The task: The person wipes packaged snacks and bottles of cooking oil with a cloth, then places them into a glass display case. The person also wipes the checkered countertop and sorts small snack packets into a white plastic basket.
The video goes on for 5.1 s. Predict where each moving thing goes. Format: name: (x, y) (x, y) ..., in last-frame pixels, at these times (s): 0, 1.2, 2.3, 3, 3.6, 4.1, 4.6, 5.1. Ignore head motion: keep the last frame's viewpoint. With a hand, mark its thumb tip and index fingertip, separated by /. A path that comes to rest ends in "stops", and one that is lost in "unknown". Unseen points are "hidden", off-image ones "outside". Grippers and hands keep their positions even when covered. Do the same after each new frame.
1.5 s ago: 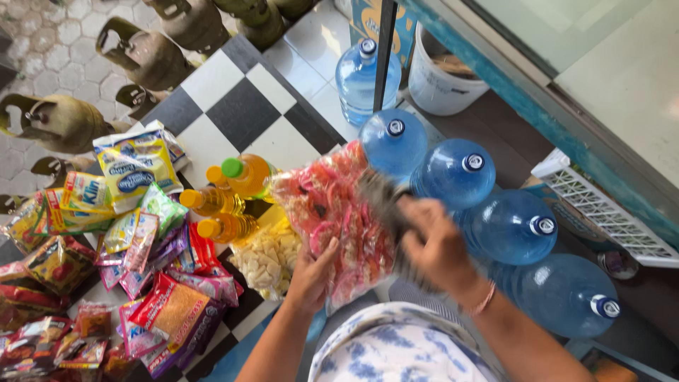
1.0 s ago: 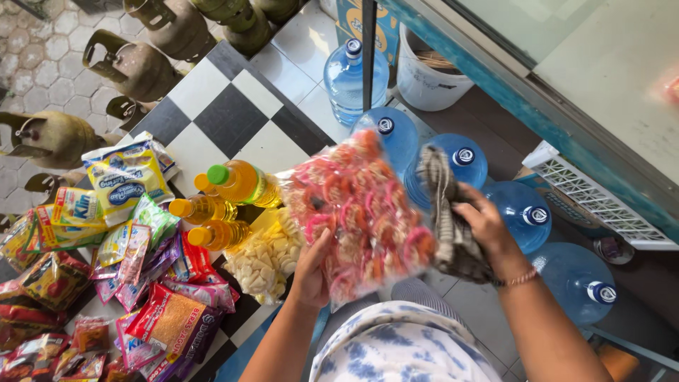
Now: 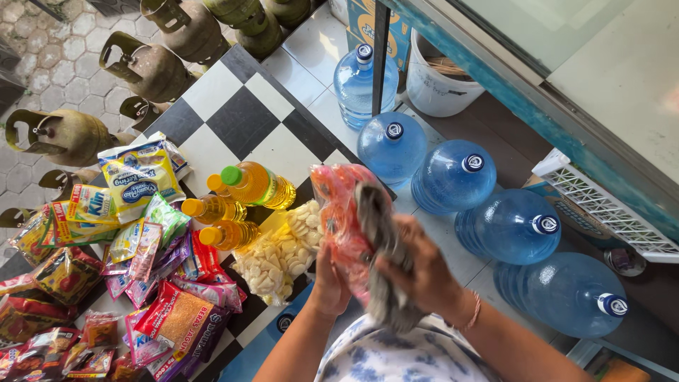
bag of pink and orange crackers: (345, 228) (298, 270) (450, 204) outside outside outside stops
gray checked cloth: (384, 255) (344, 190) (352, 165) (352, 165) (352, 165) (352, 165) (352, 165) (369, 173)
left hand: (327, 238)/(357, 217) (247, 267)/(283, 242) (415, 194)/(436, 191) (592, 112)/(591, 113) (563, 145)/(573, 155) (547, 164)/(557, 173) (428, 212)/(442, 206) (304, 282)/(305, 265)
right hand: (379, 256)/(385, 218) (341, 197)/(358, 168) (479, 261)/(486, 241) outside outside outside (489, 166)/(505, 138) (365, 207)/(355, 181)

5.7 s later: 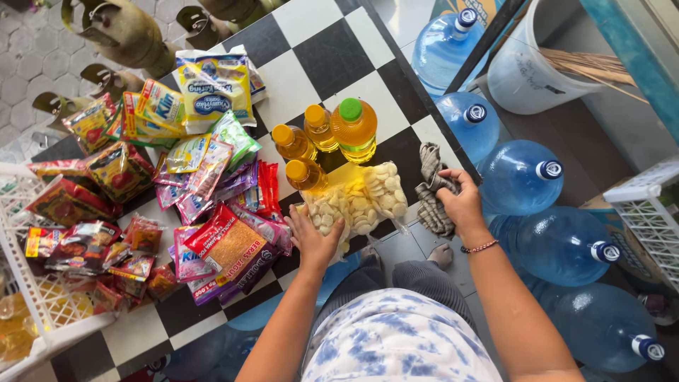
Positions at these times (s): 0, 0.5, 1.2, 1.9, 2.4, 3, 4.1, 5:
gray checked cloth: (435, 191) (389, 216) (411, 192) (487, 225) (518, 228) (566, 219) (597, 227) outside
small bag of white crackers: (324, 215) (331, 214) (387, 227) (458, 208) (505, 205) (505, 197) (643, 171) outside
left hand: (344, 222)/(305, 206) (346, 228)/(306, 202) (387, 235)/(375, 199) (432, 212)/(421, 185) (474, 211)/(463, 179) (462, 192)/(470, 183) (578, 170)/(571, 152) outside
right hand: (438, 191)/(440, 174) (404, 224)/(392, 203) (432, 232)/(419, 198) (488, 222)/(488, 187) (506, 218)/(509, 189) (542, 227)/(561, 199) (606, 198)/(595, 179) outside

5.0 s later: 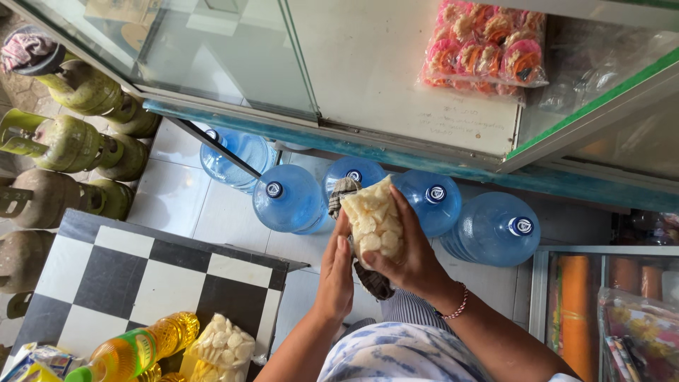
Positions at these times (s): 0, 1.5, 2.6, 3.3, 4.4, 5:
gray checked cloth: (355, 242) (368, 255) (318, 292) (316, 278) (301, 298) (311, 310)
small bag of white crackers: (373, 221) (497, 105) hidden hidden hidden hidden
small bag of white crackers: (225, 343) (225, 343) (225, 343) (269, 293) (279, 325) (266, 330)
left hand: (342, 237)/(346, 210) (342, 244)/(331, 214) (258, 372)/(237, 356) (267, 317)/(245, 315) (255, 349)/(254, 331) (219, 360)/(244, 329)
right hand: (366, 258)/(391, 189) (467, 128)/(460, 107) (272, 321)/(261, 298) (286, 301)/(278, 285) (262, 340)/(234, 326) (286, 352)/(250, 347)

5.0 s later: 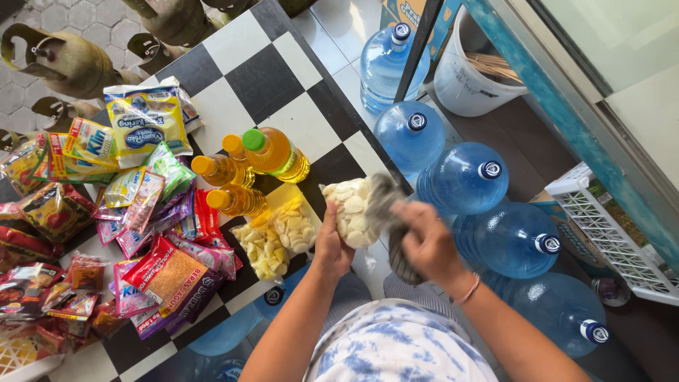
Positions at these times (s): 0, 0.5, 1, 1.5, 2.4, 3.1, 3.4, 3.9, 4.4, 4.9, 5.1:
gray checked cloth: (395, 225) (401, 236) (375, 204) (363, 159) stops
small bag of white crackers: (352, 211) (368, 215) (339, 228) (363, 206) outside outside stops
small bag of white crackers: (294, 228) (294, 228) (294, 228) (294, 228) (294, 228) (294, 228) (294, 228) (294, 228) (294, 228) (294, 228) (321, 216)
left hand: (329, 202)/(352, 195) (347, 204)/(343, 195) (312, 213)/(347, 206) (353, 217)/(346, 190) (583, 179)/(578, 162) (553, 185)/(549, 174) (548, 189)/(546, 179) (498, 193)/(498, 181) (369, 239)/(366, 223) (305, 249)/(295, 236) (313, 242)/(297, 229)
right hand: (412, 234)/(395, 208) (396, 224)/(389, 204) (366, 197)/(376, 167) (367, 245)/(380, 196) outside outside outside (674, 131)/outside (459, 190)/(464, 170) (321, 243)/(316, 207) (323, 232)/(326, 201)

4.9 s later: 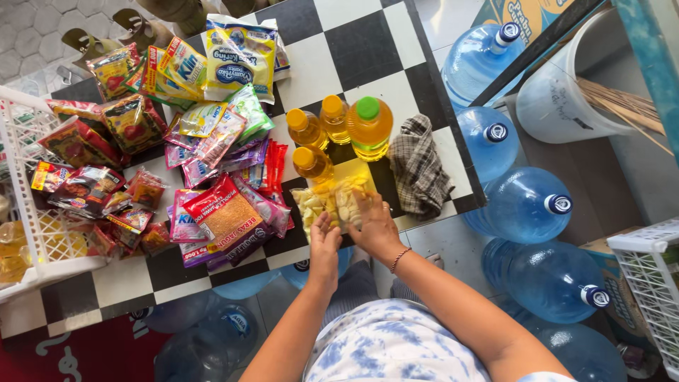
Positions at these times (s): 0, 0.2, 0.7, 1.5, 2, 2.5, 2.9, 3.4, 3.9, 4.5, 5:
gray checked cloth: (419, 167) (419, 167) (410, 150) (371, 209) (369, 227) (386, 188) (378, 163) stops
small bag of white crackers: (352, 202) (357, 201) (352, 228) (368, 246) (364, 212) (348, 206) (369, 197) (493, 218) outside outside outside
left hand: (335, 228)/(326, 213) (344, 224)/(329, 207) (351, 231)/(356, 214) (366, 214)/(384, 212) (353, 201)/(379, 202) (330, 195)/(353, 193) (357, 199)/(362, 183) (472, 217)/(466, 189) outside/(667, 226) (660, 247)/(646, 233) (651, 243)/(638, 230)
right hand: (350, 227)/(356, 191) (357, 216)/(367, 187) (397, 183)/(407, 151) (386, 230)/(382, 200) (382, 249)/(376, 224) (388, 180)/(395, 162) (384, 235)/(386, 200) (552, 249)/(537, 212) outside outside outside

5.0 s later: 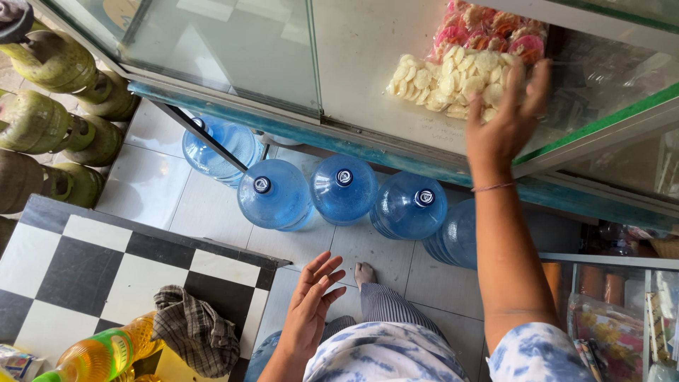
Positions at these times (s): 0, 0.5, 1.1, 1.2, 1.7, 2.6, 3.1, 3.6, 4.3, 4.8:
gray checked cloth: (196, 329) (196, 329) (196, 329) (196, 329) (196, 329) (229, 326) outside (217, 336) (189, 338) (189, 338)
small bag of yellow crackers: outside outside outside outside outside outside outside outside (275, 321) (410, 152)
left hand: (322, 277)/(328, 255) (304, 302)/(310, 278) (261, 364)/(265, 333) (249, 378)/(248, 351) outside outside outside outside (224, 374)/(232, 342) (376, 167)/(371, 143)
right hand: (477, 91)/(518, 59) (462, 102)/(459, 70) (406, 169)/(414, 137) (339, 227)/(335, 202) outside (208, 367)/(182, 337) outside (195, 363)/(188, 335) (293, 352)/(290, 312) (450, 166)/(456, 136)

